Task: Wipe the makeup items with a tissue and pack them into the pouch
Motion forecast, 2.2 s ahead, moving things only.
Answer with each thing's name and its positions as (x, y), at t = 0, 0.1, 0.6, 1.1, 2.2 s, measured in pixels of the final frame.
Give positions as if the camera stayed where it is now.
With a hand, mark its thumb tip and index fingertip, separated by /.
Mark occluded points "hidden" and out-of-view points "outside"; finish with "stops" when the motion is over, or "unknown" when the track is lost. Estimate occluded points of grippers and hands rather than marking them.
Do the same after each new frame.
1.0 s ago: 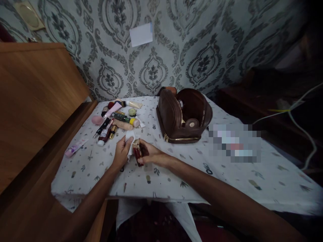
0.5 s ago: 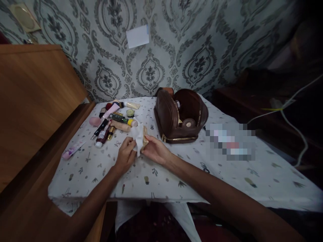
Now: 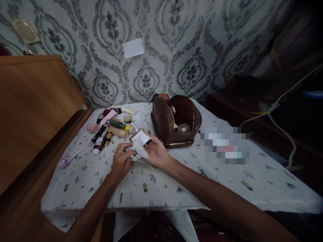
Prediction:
glittery rectangular makeup case: (142, 138) (141, 140) (142, 141) (180, 98) hidden
white tissue: (138, 150) (134, 147) (126, 146) (136, 152) (139, 151)
left hand: (128, 154)/(137, 153) (125, 152)/(133, 151) (124, 150)/(128, 145) (128, 153)/(134, 149) (130, 157)/(137, 153)
right hand: (147, 136)/(141, 136) (146, 136)/(139, 137) (147, 139)/(144, 139) (182, 100)/(179, 90) (179, 118)/(174, 114)

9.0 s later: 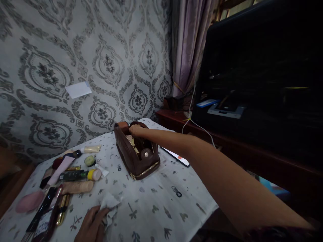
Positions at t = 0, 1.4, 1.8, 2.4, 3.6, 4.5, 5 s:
white tissue: hidden (110, 205) (110, 206) (110, 205) (34, 225) hidden hidden

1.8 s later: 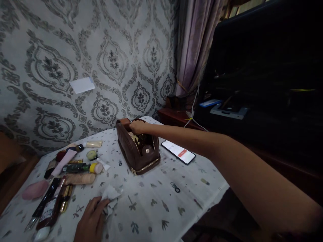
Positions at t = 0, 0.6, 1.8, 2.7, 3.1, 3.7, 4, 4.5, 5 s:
white tissue: (111, 198) (111, 197) (40, 211) hidden hidden hidden (95, 184) (93, 188) (91, 213)
beige foundation bottle with black cap: (50, 169) (50, 169) (50, 169) hidden hidden (99, 199) (107, 193) (106, 192) (105, 198)
left hand: (97, 211)/(107, 201) (98, 211)/(109, 201) (45, 222)/(49, 214) unknown
right hand: (133, 133)/(132, 132) (136, 133)/(135, 133) (104, 214)/(98, 219) (107, 215)/(105, 219) (108, 218)/(110, 216) (100, 217)/(101, 184) (103, 207)/(102, 197) (102, 204)/(107, 202) (102, 211)/(107, 208)

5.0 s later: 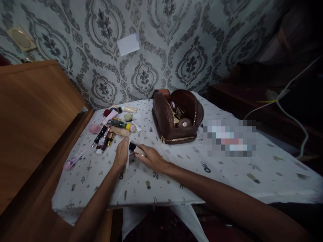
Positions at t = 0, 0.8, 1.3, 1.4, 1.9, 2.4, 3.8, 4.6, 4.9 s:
white tissue: (128, 153) (132, 153) (131, 146) (132, 145) (129, 144) (129, 142) (133, 141) (131, 150) (131, 154)
left hand: (127, 137)/(131, 144) (130, 141)/(137, 141) (130, 143)/(134, 142) (136, 147)/(135, 142) (132, 143)/(134, 141) (133, 142)/(134, 140) (132, 143)/(134, 134) (130, 140)/(133, 140) (128, 140)/(132, 146)
right hand: (135, 155)/(139, 155) (136, 154)/(135, 148) (137, 158)/(138, 152) (136, 158)/(138, 152) (137, 158)/(136, 152) (137, 159)/(136, 151) (138, 149)/(134, 148) (138, 151)/(132, 147) (138, 151)/(135, 152)

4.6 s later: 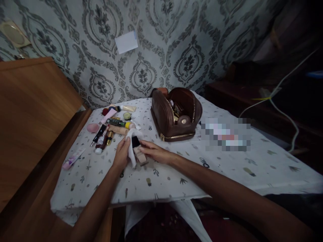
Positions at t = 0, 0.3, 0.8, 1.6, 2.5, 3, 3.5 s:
white tissue: (131, 148) (132, 152) (134, 154) (132, 156) (140, 149) (144, 153) (145, 152)
beige foundation bottle with black cap: (139, 151) (139, 151) (139, 150) (138, 151) (143, 140) (147, 142) (146, 141)
left hand: (130, 137)/(133, 138) (129, 138)/(132, 144) (132, 139)/(132, 145) (124, 138)/(127, 149) (139, 143)/(140, 139) (146, 155)/(141, 150) (142, 150)/(139, 148)
right hand: (139, 149)/(132, 145) (139, 148)/(135, 150) (136, 153)/(137, 152) (136, 158)/(136, 150) (139, 149)/(140, 142) (143, 138)/(143, 137) (144, 137)/(145, 135)

